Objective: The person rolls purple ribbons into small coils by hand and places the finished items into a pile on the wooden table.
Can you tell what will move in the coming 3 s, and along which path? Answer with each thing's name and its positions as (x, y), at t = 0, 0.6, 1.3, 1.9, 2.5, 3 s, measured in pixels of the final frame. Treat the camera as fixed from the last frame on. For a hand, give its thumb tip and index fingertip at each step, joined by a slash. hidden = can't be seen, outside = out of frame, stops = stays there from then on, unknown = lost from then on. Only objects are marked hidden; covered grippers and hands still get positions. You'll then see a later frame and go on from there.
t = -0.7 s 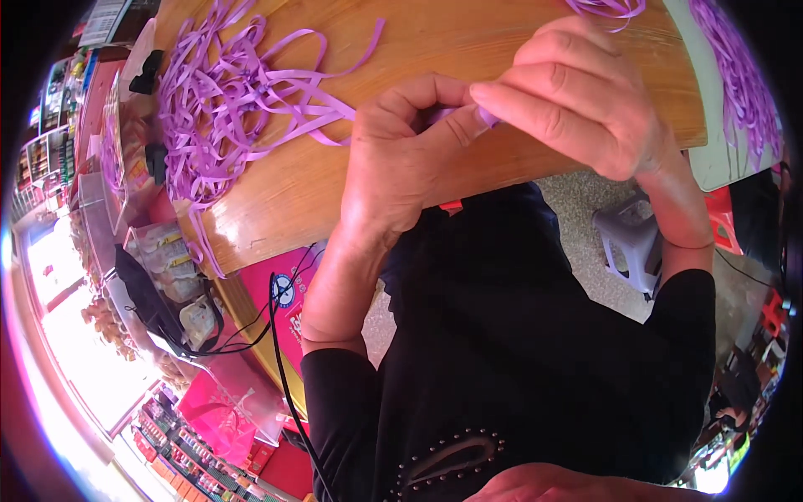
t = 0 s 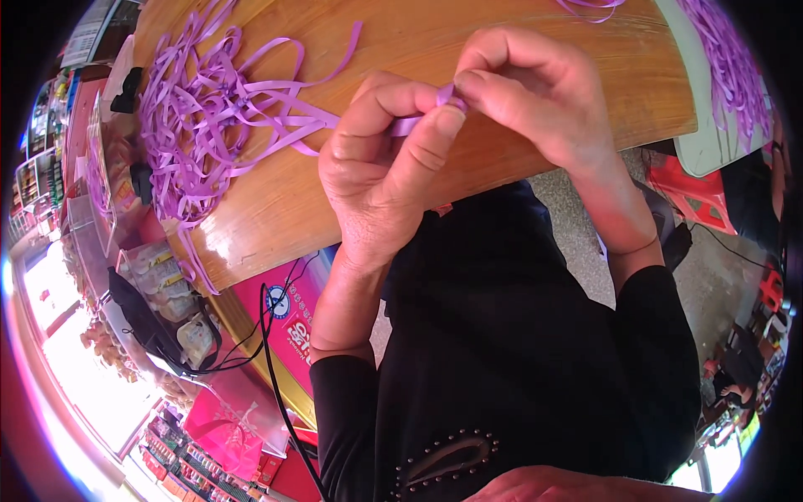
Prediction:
purple ribbon: (442, 100) (438, 99) (468, 97) (421, 126) (438, 114) (460, 89)
left hand: (441, 109)/(434, 99) (434, 114)/(430, 97) (448, 108)/(446, 87) (458, 116)/(454, 100) (450, 111)/(445, 105) (464, 91)/(458, 73)
right hand: (468, 86)/(464, 88) (469, 106)/(456, 93) (503, 84)/(499, 75) (486, 136)/(459, 82) (520, 113)/(510, 80) (457, 116)/(432, 70)

